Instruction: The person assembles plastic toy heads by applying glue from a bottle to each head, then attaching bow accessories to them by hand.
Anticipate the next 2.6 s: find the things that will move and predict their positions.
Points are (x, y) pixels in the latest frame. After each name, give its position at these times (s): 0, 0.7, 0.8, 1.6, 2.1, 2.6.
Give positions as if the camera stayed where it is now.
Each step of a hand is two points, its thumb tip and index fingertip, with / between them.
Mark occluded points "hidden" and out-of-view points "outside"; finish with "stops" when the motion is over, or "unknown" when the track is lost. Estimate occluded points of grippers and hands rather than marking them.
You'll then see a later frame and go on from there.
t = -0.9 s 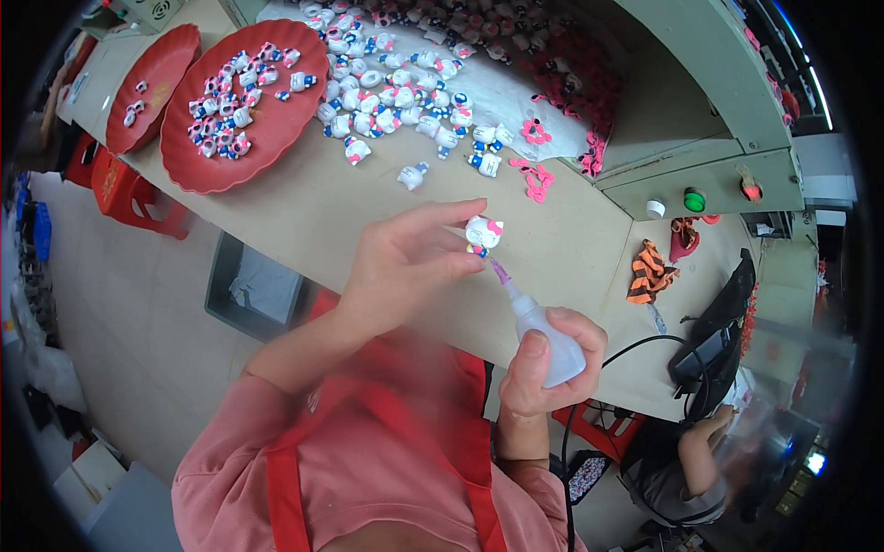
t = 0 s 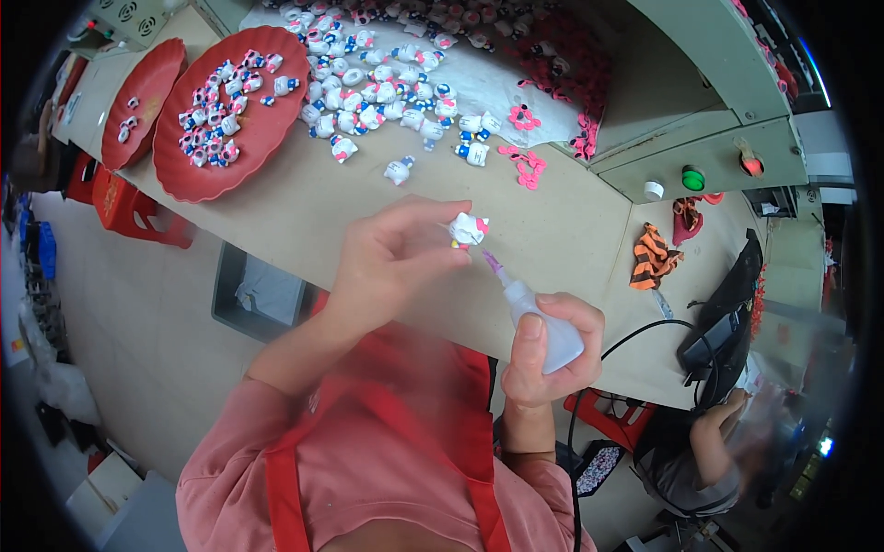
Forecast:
translucent glue bottle with needle tip: (543, 331) (547, 334) (543, 307) (543, 271) (546, 282) (535, 271)
small pink bow accessory: (528, 182) (528, 182) (528, 182) (474, 248) (480, 253) hidden
left hand: (459, 256)/(465, 206) (461, 258)/(469, 210) (454, 253)/(460, 205) (465, 253)/(471, 212) (476, 260)/(482, 219) (465, 248)/(477, 224)
right hand: (523, 313)/(546, 302) (530, 318)/(550, 301) (535, 294)/(546, 279) (498, 247)/(502, 245) (500, 255)/(503, 254) (484, 256)/(493, 241)

